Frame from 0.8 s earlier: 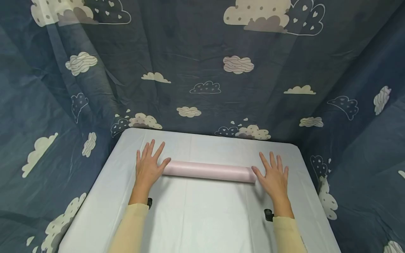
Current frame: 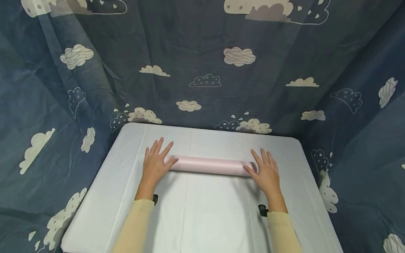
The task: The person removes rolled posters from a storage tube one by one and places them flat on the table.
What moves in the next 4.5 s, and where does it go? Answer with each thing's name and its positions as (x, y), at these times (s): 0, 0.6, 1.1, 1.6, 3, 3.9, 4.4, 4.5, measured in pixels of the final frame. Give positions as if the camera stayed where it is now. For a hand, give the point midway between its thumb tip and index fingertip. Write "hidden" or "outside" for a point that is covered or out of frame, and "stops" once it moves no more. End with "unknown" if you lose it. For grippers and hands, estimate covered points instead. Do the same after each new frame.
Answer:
right hand: (253, 158) (249, 162) (247, 165) (247, 167) (248, 159) (242, 155) stops

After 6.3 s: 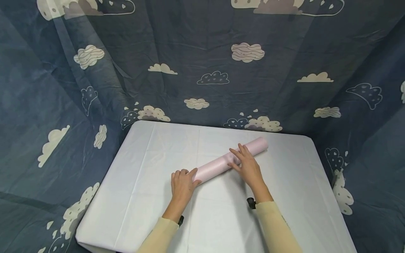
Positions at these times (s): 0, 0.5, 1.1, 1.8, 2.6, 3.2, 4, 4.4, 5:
pink storage tube: (225, 162) (229, 161) (232, 159) (236, 158) (241, 156) stops
left hand: (205, 174) (208, 172) (211, 171) (214, 169) (219, 167) (208, 166) (206, 169) stops
right hand: (234, 156) (226, 164) (221, 168) stops

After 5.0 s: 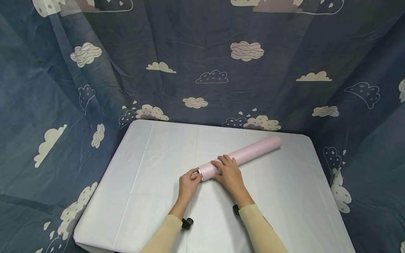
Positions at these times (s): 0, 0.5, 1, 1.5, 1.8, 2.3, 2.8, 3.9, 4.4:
pink storage tube: (240, 155) (241, 156) (245, 155) (249, 153) (251, 153) (253, 153) (255, 152) (261, 151) (264, 150)
white rolled poster: (200, 174) (200, 174) (202, 173) (204, 171) (204, 172) (205, 172) (206, 173) stops
right hand: (218, 168) (219, 168) (222, 166) (226, 164) (228, 164) (230, 164) (233, 163) (239, 162) (242, 161)

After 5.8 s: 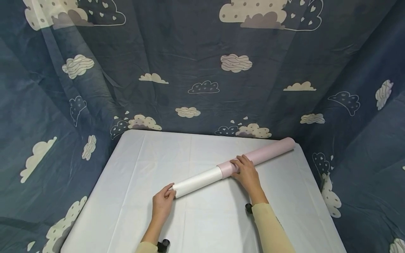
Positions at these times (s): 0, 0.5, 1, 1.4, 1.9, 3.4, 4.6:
white rolled poster: (197, 182) (194, 183) (191, 184) (189, 185) (187, 185) (179, 186) (174, 183)
left hand: (181, 186) (174, 188) (167, 190) (163, 191) (158, 191) (142, 192) (135, 175)

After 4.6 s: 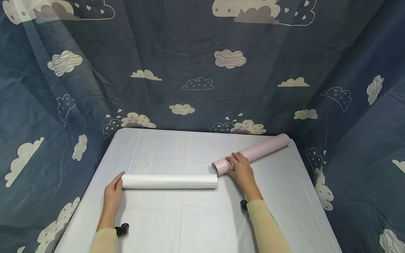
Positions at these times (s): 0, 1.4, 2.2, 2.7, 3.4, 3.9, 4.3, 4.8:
pink storage tube: (252, 153) (258, 176) (256, 186) (254, 189) stops
right hand: (232, 164) (228, 161) (229, 160) (230, 159) (233, 157) (250, 161) (263, 174) (275, 193)

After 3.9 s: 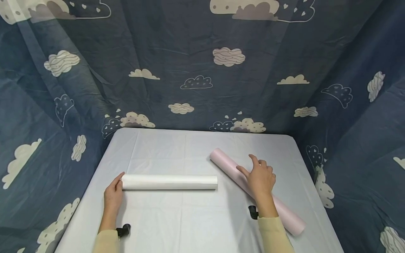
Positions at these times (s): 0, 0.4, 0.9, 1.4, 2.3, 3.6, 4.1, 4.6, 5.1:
pink storage tube: (254, 188) (254, 188) (254, 188) (253, 187) (247, 178) (236, 159) (231, 153) (230, 151) (231, 149)
right hand: (249, 160) (263, 172) (275, 192) (276, 201) (270, 189) (259, 165) (255, 156) (254, 155) (254, 153)

